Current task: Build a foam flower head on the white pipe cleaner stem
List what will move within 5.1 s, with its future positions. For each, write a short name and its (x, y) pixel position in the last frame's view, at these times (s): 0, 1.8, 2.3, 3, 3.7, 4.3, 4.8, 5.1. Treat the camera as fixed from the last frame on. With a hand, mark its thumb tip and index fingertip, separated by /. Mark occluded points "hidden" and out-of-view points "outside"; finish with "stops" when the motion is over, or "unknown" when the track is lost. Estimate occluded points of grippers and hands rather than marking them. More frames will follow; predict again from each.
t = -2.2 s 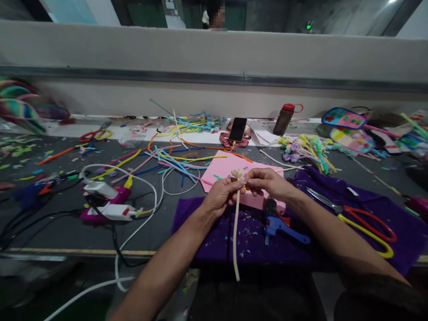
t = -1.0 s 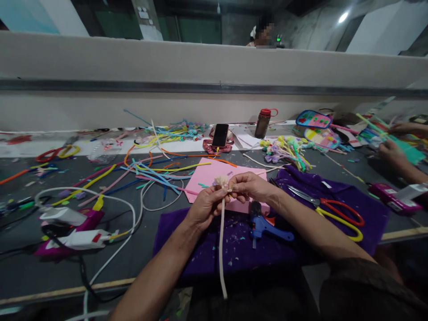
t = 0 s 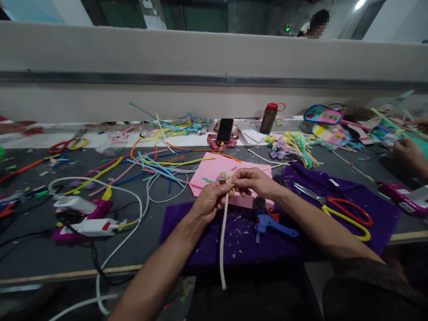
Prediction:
blue hot glue gun: (267, 222) (409, 179) (268, 193) (261, 194) (262, 194) (264, 195) (263, 193) (259, 191)
right hand: (235, 184)/(234, 185) outside/(395, 169) (278, 206)/(256, 213) (267, 206)/(252, 211) (266, 206)/(255, 215) (271, 207)/(267, 225) (272, 207)/(259, 211) (266, 203)/(255, 211)

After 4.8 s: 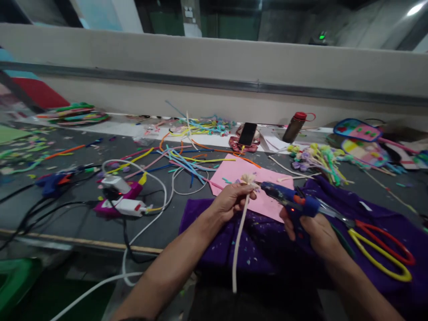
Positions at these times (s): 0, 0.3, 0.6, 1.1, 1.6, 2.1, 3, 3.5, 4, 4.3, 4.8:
white pipe cleaner flower: (241, 227) (243, 226) (243, 227) (244, 233) (243, 235) (252, 229) (226, 219) (226, 222) stops
blue hot glue gun: (292, 202) (288, 199) (297, 206) (282, 215) (284, 224) stops
left hand: (256, 188)/(255, 196) (257, 188)/(256, 195) (255, 186)/(254, 194) (261, 194)/(260, 202) (263, 196)/(262, 206) (260, 190)/(261, 198) (260, 195)/(261, 202) (265, 206)/(264, 214) (267, 209)/(261, 218) (266, 211)/(258, 218) (263, 212)/(257, 218)
right hand: (301, 218)/(283, 220) (295, 213)/(280, 219) (302, 219)/(292, 229) (292, 222)/(286, 210) (271, 201)/(268, 199) (279, 181)/(278, 186) (283, 180)/(280, 182) (276, 191)/(274, 194) (274, 196)/(271, 200) (271, 197)/(269, 200) (268, 200)/(267, 202)

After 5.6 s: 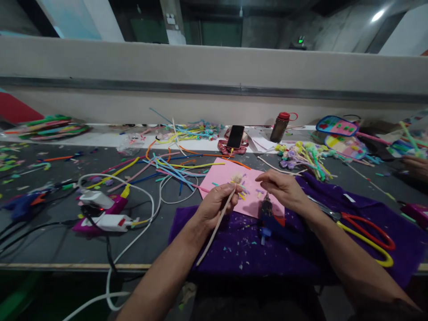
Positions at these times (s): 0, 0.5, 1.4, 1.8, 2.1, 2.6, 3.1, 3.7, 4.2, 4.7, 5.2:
white pipe cleaner flower: (221, 218) (212, 217) (226, 221) (224, 227) (230, 226) (229, 228) (223, 221) (237, 220) (242, 225) (243, 228) (246, 223)
left hand: (235, 184)/(240, 191) (225, 179)/(228, 186) (239, 192)/(232, 195) (243, 195)/(237, 200) (250, 202)/(247, 203) (249, 202)/(246, 204) (242, 190)/(244, 194) (238, 187)/(241, 183) (238, 189)/(239, 191) (241, 192)/(242, 189) (237, 190)/(238, 185)
right hand: (264, 185)/(257, 182) (256, 189)/(248, 185) (252, 196)/(246, 192) (253, 201)/(247, 183) (251, 210)/(245, 183) (250, 205)/(246, 189) (257, 189)/(252, 184) (234, 195)/(234, 204) (236, 199)/(237, 210) (238, 198)/(238, 211) (242, 192)/(241, 200)

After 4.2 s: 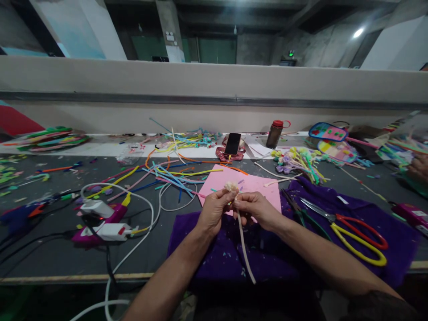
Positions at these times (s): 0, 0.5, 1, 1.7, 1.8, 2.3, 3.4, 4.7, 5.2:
right hand: (234, 203)/(236, 214) (237, 202)/(237, 215) (240, 196)/(240, 204) (237, 201)/(239, 210) (237, 202)/(238, 212) (236, 203)/(237, 214) (243, 196)/(239, 204) (239, 200)/(237, 212) (244, 194)/(237, 192)

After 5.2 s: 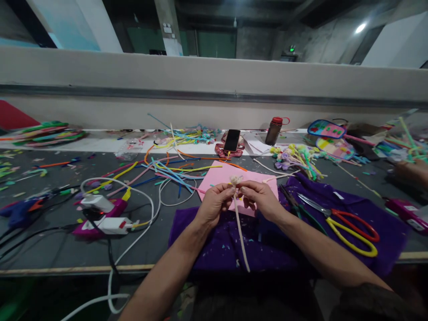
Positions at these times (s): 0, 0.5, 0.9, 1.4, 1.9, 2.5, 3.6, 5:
white pipe cleaner flower: (238, 220) (238, 218) (232, 216) (228, 217) (231, 183) (240, 183) (240, 183) (257, 231)
left hand: (236, 188)/(235, 192) (235, 188)/(233, 191) (232, 187)/(229, 186) (236, 189)/(231, 188) (231, 186)/(228, 185) (238, 193)/(240, 193) (238, 193)/(237, 190) (240, 194)/(238, 188)
right hand: (242, 189)/(236, 187) (247, 182)/(242, 183) (240, 192)/(240, 189) (240, 189)/(239, 194) (239, 189)/(232, 191) (241, 185)/(242, 190) (240, 187)/(240, 191) (243, 190)/(241, 197)

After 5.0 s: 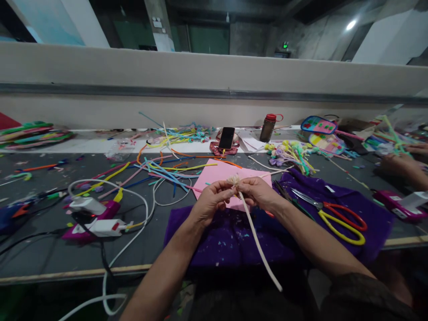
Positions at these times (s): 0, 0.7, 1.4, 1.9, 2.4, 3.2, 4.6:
white pipe cleaner flower: (252, 226) (235, 222) (230, 215) (226, 218) (230, 222) (233, 222) (221, 215)
left hand: (234, 191)/(233, 186) (236, 189)/(238, 190) (230, 185)/(229, 188) (228, 184)/(229, 188) (235, 187)/(237, 192) (238, 189)/(236, 195) (231, 187)/(235, 190)
right hand: (237, 187)/(236, 194) (237, 185)/(234, 190) (244, 184)/(242, 184) (276, 160)/(285, 167) (240, 182)/(238, 188) (237, 187)/(236, 188) (241, 182)/(238, 180)

